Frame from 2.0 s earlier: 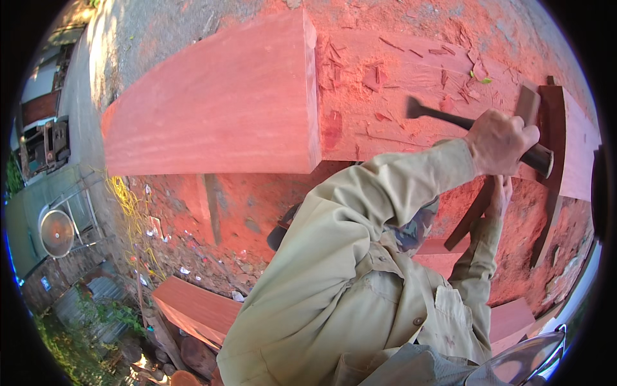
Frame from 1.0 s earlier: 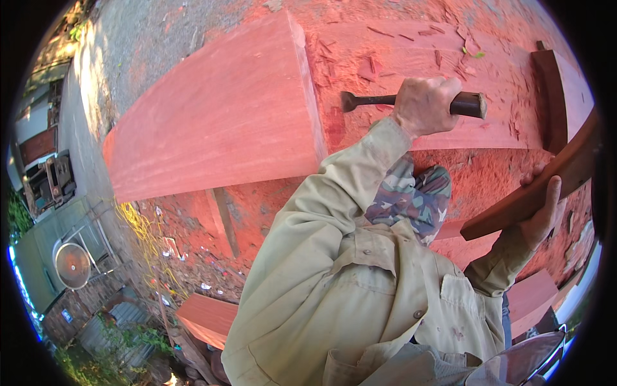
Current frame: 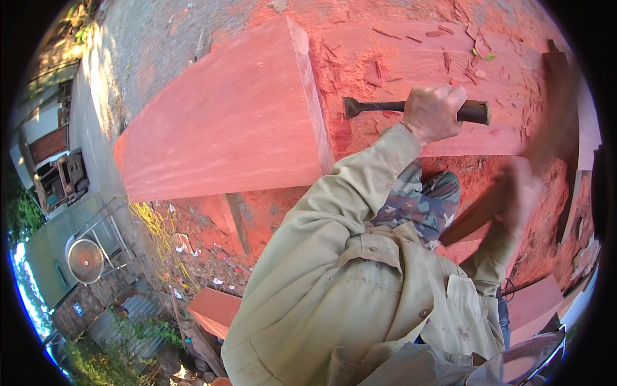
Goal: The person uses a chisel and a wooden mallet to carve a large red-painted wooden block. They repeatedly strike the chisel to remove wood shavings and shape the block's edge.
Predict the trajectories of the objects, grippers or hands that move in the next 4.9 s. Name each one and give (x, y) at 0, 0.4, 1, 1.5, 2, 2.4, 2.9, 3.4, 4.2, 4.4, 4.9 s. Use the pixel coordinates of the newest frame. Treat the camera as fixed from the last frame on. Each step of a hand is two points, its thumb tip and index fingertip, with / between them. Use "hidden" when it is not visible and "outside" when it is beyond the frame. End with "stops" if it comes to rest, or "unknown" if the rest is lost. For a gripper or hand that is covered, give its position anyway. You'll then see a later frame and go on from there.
steel chisel with dark wooden handle: (402, 106) (402, 107) (391, 106) (405, 137) (398, 102) (390, 97) (387, 96) (381, 94) (393, 118) stops
curved wooden bar mallet: (533, 159) (518, 148) (502, 147) (495, 153) (509, 160) (531, 162) (489, 127) (496, 130) (539, 168) (527, 154) (493, 150)
left hand: (456, 109)/(453, 103) (452, 112)/(449, 106) (445, 110)/(442, 106) (454, 134)/(452, 123) (453, 109)/(448, 102) (454, 99)/(445, 94) (447, 93)/(440, 90) (434, 92)/(428, 86) (456, 126)/(444, 118) (453, 123)/(442, 115) (446, 124)/(438, 117)
right hand: (508, 151)/(506, 148) (501, 154)/(500, 152) (488, 159)/(488, 157) (478, 168)/(478, 167) (494, 172)/(493, 169) (505, 156)/(504, 155) (473, 148)/(477, 139) (483, 148)/(483, 142) (526, 177)/(523, 172) (493, 172)/(497, 168) (479, 169)/(485, 163)

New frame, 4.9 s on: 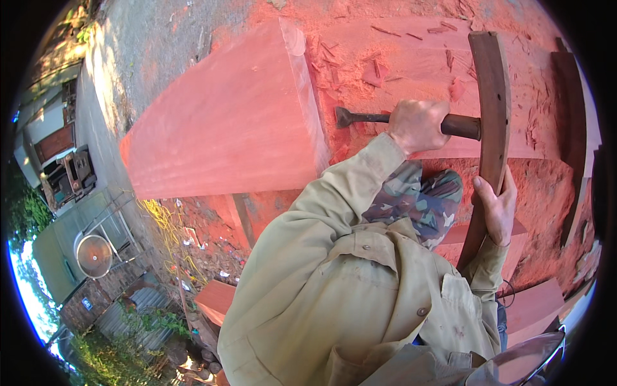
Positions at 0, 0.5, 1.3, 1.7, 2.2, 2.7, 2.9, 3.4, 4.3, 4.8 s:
steel chisel with dark wooden handle: (388, 119) (382, 114) (398, 134) (392, 138) (385, 132) (399, 160) (396, 136) (408, 148) (382, 97) (407, 100)
curved wooden bar mallet: (494, 154) (516, 157) (518, 176) (539, 193) (506, 171) (534, 192) (530, 196) (536, 201) (522, 169) (526, 171)
left hand: (446, 125)/(437, 119) (440, 118)/(430, 113) (461, 149)/(450, 139) (454, 152)/(443, 142) (446, 141)/(433, 135) (457, 171)/(450, 160) (450, 148)/(441, 139) (464, 164)/(458, 155) (436, 95)/(431, 89) (471, 116)/(462, 105)
right hand: (478, 174)/(485, 167) (487, 168)/(487, 163) (499, 191)/(498, 190) (514, 204)/(513, 199) (482, 190)/(485, 185) (515, 200)/(512, 199) (508, 210)/(506, 209) (512, 216)/(511, 210) (505, 183)/(505, 182) (511, 179)/(508, 180)

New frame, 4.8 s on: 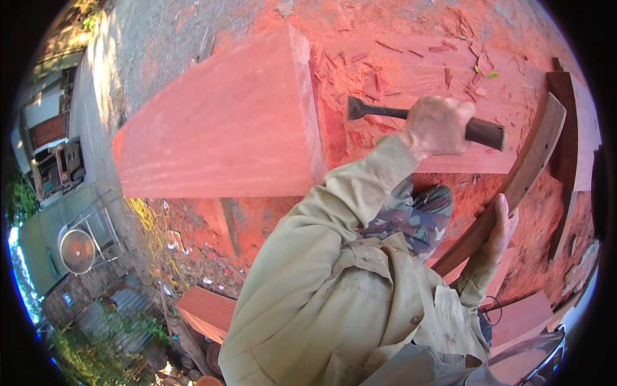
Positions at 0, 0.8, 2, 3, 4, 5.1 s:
steel chisel with dark wooden handle: (406, 114) (388, 101) (382, 106) (385, 107) (382, 97) (398, 74)
curved wooden bar mallet: (517, 185) (541, 170) (498, 140) (521, 158) (511, 153) (513, 148)
left hand: (466, 132)/(459, 121) (454, 111)/(442, 103) (449, 115)/(439, 107) (444, 113)/(432, 108) (442, 105)/(431, 98) (461, 104)/(450, 92)
right hand: (502, 193)/(499, 194) (517, 185)/(515, 181) (477, 171)/(490, 150) (494, 163)/(492, 162) (494, 168)/(494, 166) (497, 159)/(495, 161)

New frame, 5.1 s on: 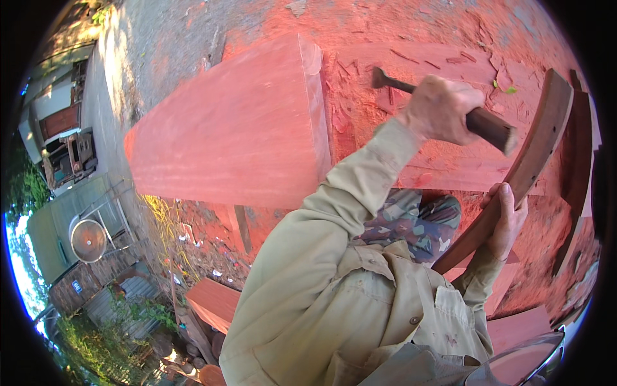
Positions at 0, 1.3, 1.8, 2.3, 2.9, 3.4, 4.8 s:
steel chisel with dark wooden handle: (412, 89) (415, 77) (405, 79) (402, 84) (386, 79) outside (441, 13)
curved wooden bar mallet: (523, 174) (552, 168) (551, 152) (546, 149) (505, 124) (540, 150) (544, 171)
left hand: (475, 125)/(465, 112) (470, 84)/(462, 76) (467, 85)/(457, 77) (463, 88)/(454, 82) (449, 77)/(439, 69) outside (458, 20)/(447, 26)
right hand: (506, 184)/(504, 184) (538, 173)/(533, 172) (540, 149)/(534, 148) (534, 149)/(529, 151) (493, 140)/(497, 139) (521, 160)/(520, 159) (527, 180)/(526, 167)

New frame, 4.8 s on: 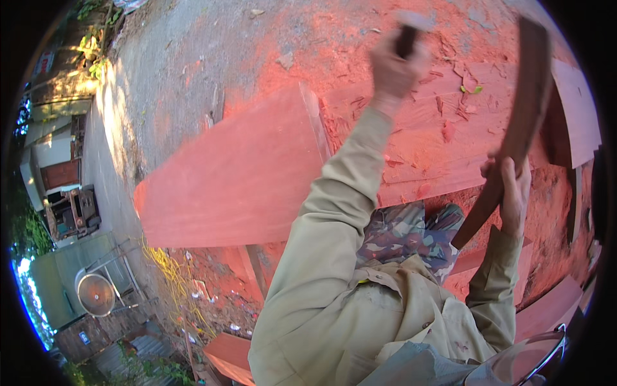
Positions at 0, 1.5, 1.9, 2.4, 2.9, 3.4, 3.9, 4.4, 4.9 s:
steel chisel with dark wooden handle: (405, 43) (387, 110) (384, 110) (385, 113) (391, 109) (368, 106) stops
curved wooden bar mallet: (518, 140) (498, 117) (502, 125) (490, 138) (502, 143) (466, 122) (522, 128) (526, 125) (464, 106)
left hand: (419, 45)/(411, 53) (437, 98)/(428, 95) (436, 99)/(427, 95) (430, 104)/(421, 101) (440, 103)/(432, 100) (422, 93)/(412, 90) (422, 91)/(412, 89) stops
right hand: (506, 153)/(503, 145) (484, 135)/(487, 133) (488, 138)/(489, 139) (478, 147)/(477, 148) (491, 151)/(490, 155) (458, 140)/(463, 132) (514, 129)/(509, 132) (517, 135)/(513, 134) (456, 124)/(463, 116)

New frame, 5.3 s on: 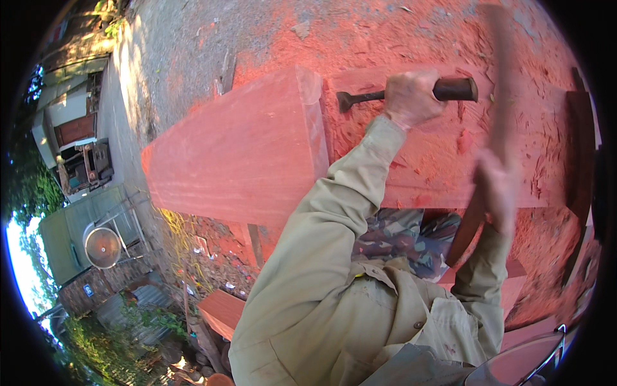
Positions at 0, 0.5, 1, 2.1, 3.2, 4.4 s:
steel chisel with dark wooden handle: (384, 96) (381, 96) (400, 119) (375, 67) (409, 110) (380, 95)
curved wooden bar mallet: (500, 135) (540, 186) (517, 163) (495, 106) (493, 152) (488, 129)
left hand: (443, 92)/(433, 87) (441, 93)/(430, 88) (471, 116)/(458, 109) (429, 50)/(418, 47) (472, 112)/(466, 101) (441, 90)/(434, 83)
right hand: (492, 151)/(493, 147) (570, 151)/(559, 136) (503, 165)/(503, 169) (484, 108)/(486, 109) (482, 152)/(483, 155) (473, 150)/(479, 141)

